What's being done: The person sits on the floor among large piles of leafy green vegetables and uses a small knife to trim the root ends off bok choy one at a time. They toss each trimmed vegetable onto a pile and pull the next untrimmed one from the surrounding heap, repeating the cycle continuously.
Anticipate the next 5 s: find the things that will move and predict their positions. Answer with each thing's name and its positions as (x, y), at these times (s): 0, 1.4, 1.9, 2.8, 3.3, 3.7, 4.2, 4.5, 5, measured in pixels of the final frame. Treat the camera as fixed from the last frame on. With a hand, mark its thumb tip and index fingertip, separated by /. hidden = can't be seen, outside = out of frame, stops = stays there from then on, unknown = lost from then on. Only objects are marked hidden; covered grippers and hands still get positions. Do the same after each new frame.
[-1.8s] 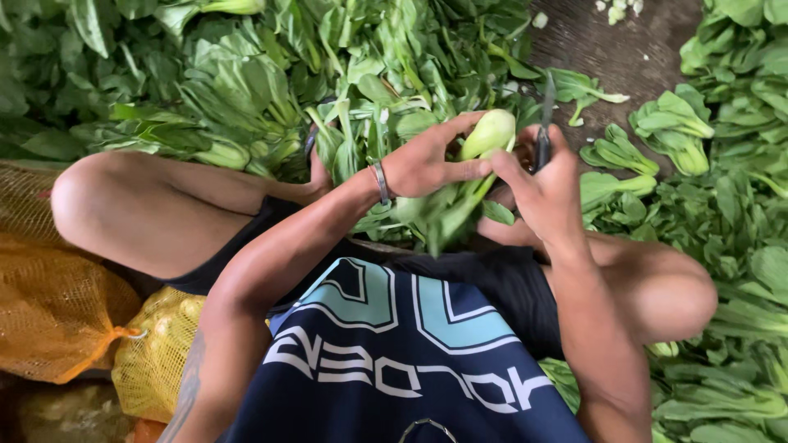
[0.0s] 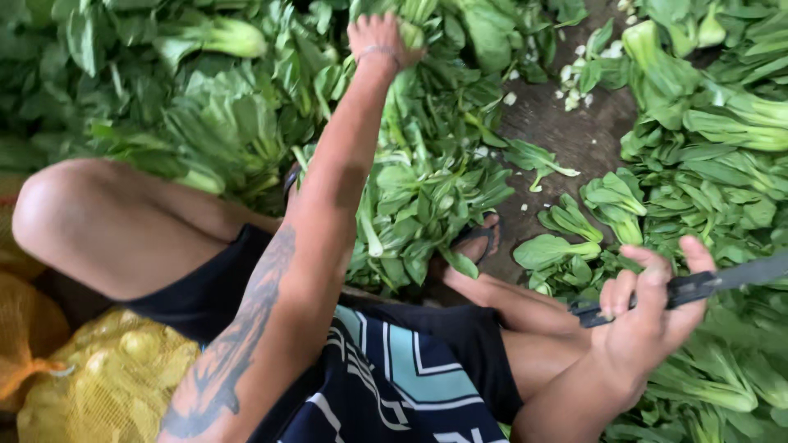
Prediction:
small black-handled knife: (702, 285) (479, 237) (518, 193) (613, 204) (544, 217) (526, 239) (483, 236) (470, 232) (528, 206)
large bok choy with thick bulb: hidden (458, 199) (449, 235) (537, 197) (482, 209) (445, 196) (442, 187) (452, 195) (443, 262)
right hand: (658, 269)/(694, 247) (474, 245)/(498, 232) (493, 208)/(498, 208) (538, 203)/(585, 176) (499, 223)/(521, 202) (502, 241)/(518, 221) (475, 248)/(492, 225) (473, 240)/(491, 236) (527, 223)/(538, 218)

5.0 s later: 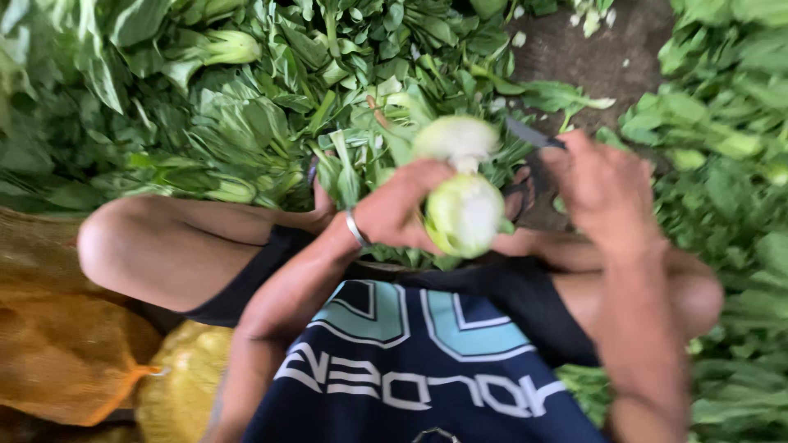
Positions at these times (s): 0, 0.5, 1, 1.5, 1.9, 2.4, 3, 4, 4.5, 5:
small black-handled knife: (542, 140) (526, 172) (600, 168) (532, 144) (588, 136) (536, 165) (518, 226) (513, 194) (502, 187) (493, 195)
large bok choy with thick bulb: (462, 215) (479, 179) (528, 177) (483, 200) (475, 189) (482, 169) (465, 174) (451, 143) (477, 158) (470, 171)
left hand: (447, 243)/(463, 160) (475, 210)/(483, 128) (439, 141)/(427, 98) (499, 220)/(489, 165) (487, 222)/(495, 144) (485, 192)/(490, 146) (464, 185)/(475, 174) (467, 167)/(443, 107) (479, 195)/(469, 129) (473, 200)/(461, 145)
right hand: (542, 157)/(555, 150) (477, 205)/(511, 145) (556, 174)/(585, 131) (512, 160)/(543, 148) (551, 137)/(571, 127) (489, 185)/(524, 139) (475, 245)/(511, 182) (485, 206)/(516, 174) (497, 196)/(525, 193) (488, 202)/(530, 195)

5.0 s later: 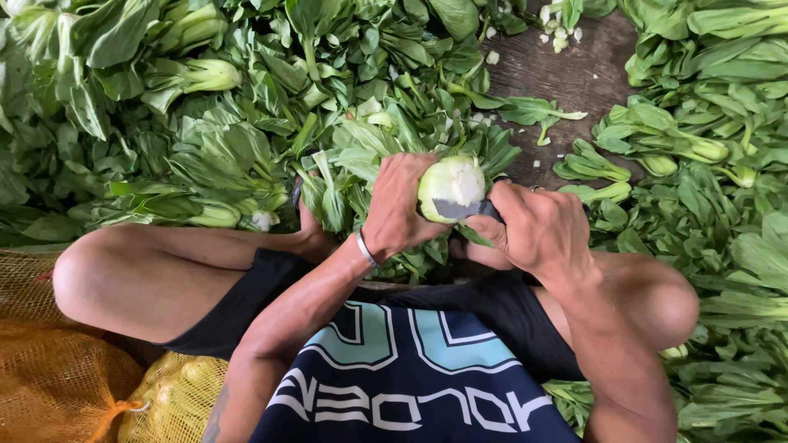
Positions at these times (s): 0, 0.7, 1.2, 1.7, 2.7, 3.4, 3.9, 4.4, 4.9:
small black-handled knife: (472, 210) (535, 193) (499, 190) (502, 190) (495, 155) (429, 227) (461, 239) (471, 234) (481, 228)
large bok choy with thick bulb: (448, 187) (434, 206) (458, 202) (431, 172) (423, 187) (293, 144) (438, 231) hidden hidden
left hand: (453, 216)/(438, 162) (442, 241)/(437, 172) (442, 231)/(453, 171) (436, 194)/(423, 138) (434, 186)/(407, 167) (335, 152)/(276, 120) (412, 254)/(387, 181) (351, 172)/(304, 129) (274, 149)/(229, 99)
right hand: (467, 217)/(508, 209) (503, 206)/(517, 172) (464, 240)/(492, 185) (469, 211)/(501, 174) (504, 170)/(519, 184) (417, 244)/(414, 242) (431, 242)/(460, 214) unknown

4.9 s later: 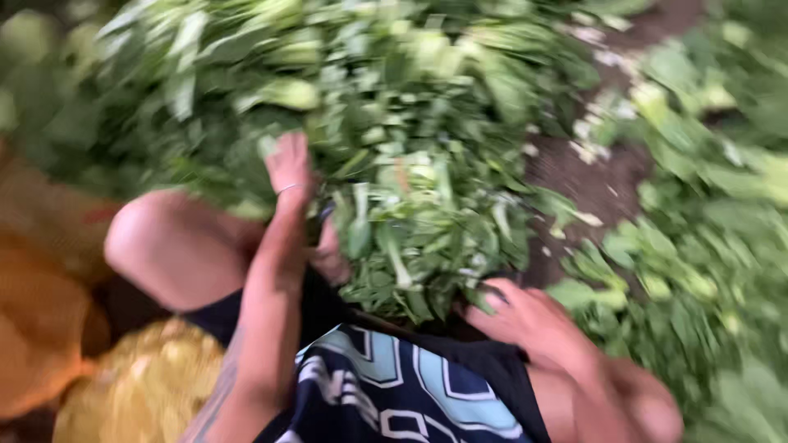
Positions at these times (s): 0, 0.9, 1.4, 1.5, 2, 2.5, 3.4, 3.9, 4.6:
small black-handled knife: (492, 293) (530, 252) (566, 241) (566, 238) (545, 259) (508, 255) (542, 245) (615, 297) (713, 368)
slender bok choy: (281, 96) (326, 72) (471, 219) (480, 237) (495, 240) (460, 241) (467, 254) (461, 287) hidden
left hand: (322, 168)/(302, 116) (352, 82)/(336, 46) (482, 179)/(492, 181) (507, 224)/(505, 197) (497, 278)/(507, 217) (477, 257)/(491, 221) (469, 282)/(500, 220) (473, 306)/(488, 239) (409, 297)/(407, 278)
right hand: (485, 309)/(477, 291) (524, 262)/(524, 243) (541, 247)/(534, 238) (536, 247)/(530, 242) (506, 262)/(526, 248) (498, 269)/(519, 244) (532, 255)/(542, 243) (461, 281)/(475, 264) (780, 347)/(768, 334)

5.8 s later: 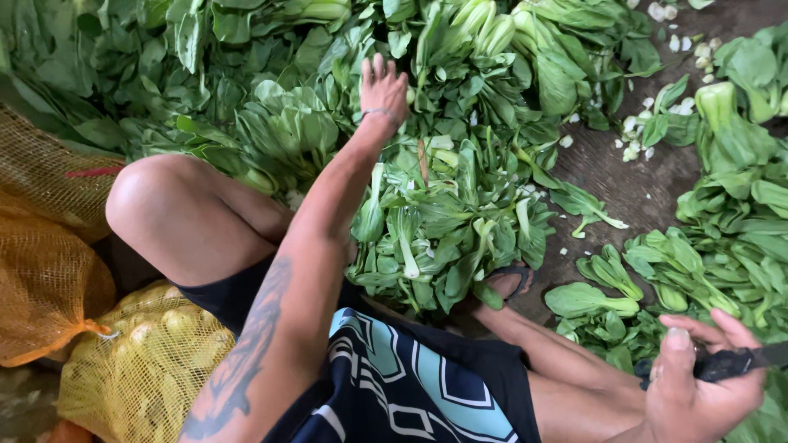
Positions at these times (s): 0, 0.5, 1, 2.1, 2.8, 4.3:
small black-handled knife: (733, 362) (613, 319) (545, 299) hidden (526, 310) (571, 329)
pale-stemmed bok choy: (376, 59) (473, 182) (500, 264) (510, 268) (520, 285) (457, 227)
left hand: (406, 91)/(403, 70) (467, 186)/(477, 154) (497, 251)/(512, 243) (505, 282)/(503, 254) (509, 297)/(519, 268) (431, 162)/(478, 177)
right hand: (679, 333)/(721, 319) (593, 309)/(605, 286) (547, 309)/(554, 297) (548, 297)/(558, 293) (526, 319)/(545, 322) (532, 325)/(563, 301)

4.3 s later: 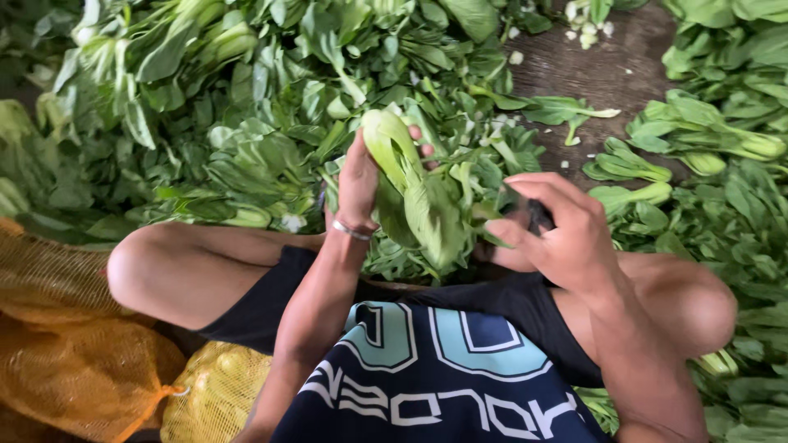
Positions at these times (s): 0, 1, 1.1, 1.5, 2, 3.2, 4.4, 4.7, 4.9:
small black-handled knife: (532, 212) (752, 233) (747, 225) (733, 203) (707, 214) (460, 171) (616, 178) (503, 174) (456, 152)
broad-leafed bok choy: (256, 166) (256, 166) (256, 166) (247, 166) (284, 129) (413, 158) (520, 189) (466, 203) (431, 179)
left hand: (355, 124)/(406, 118) (428, 213)/(419, 149) (377, 160)/(354, 123) (286, 142)/(284, 127) (263, 165)/(253, 148) (425, 192)/(396, 155) (343, 137)/(329, 92) (429, 227)/(455, 164) (427, 210)/(445, 159)
right hand: (494, 224)/(515, 189) (574, 206)/(571, 195) (664, 183)/(654, 175) outside/(771, 162) (722, 176)/(722, 155) (424, 188)/(454, 159) (582, 201)/(576, 180) (475, 227)/(488, 173) (428, 206)/(450, 162)

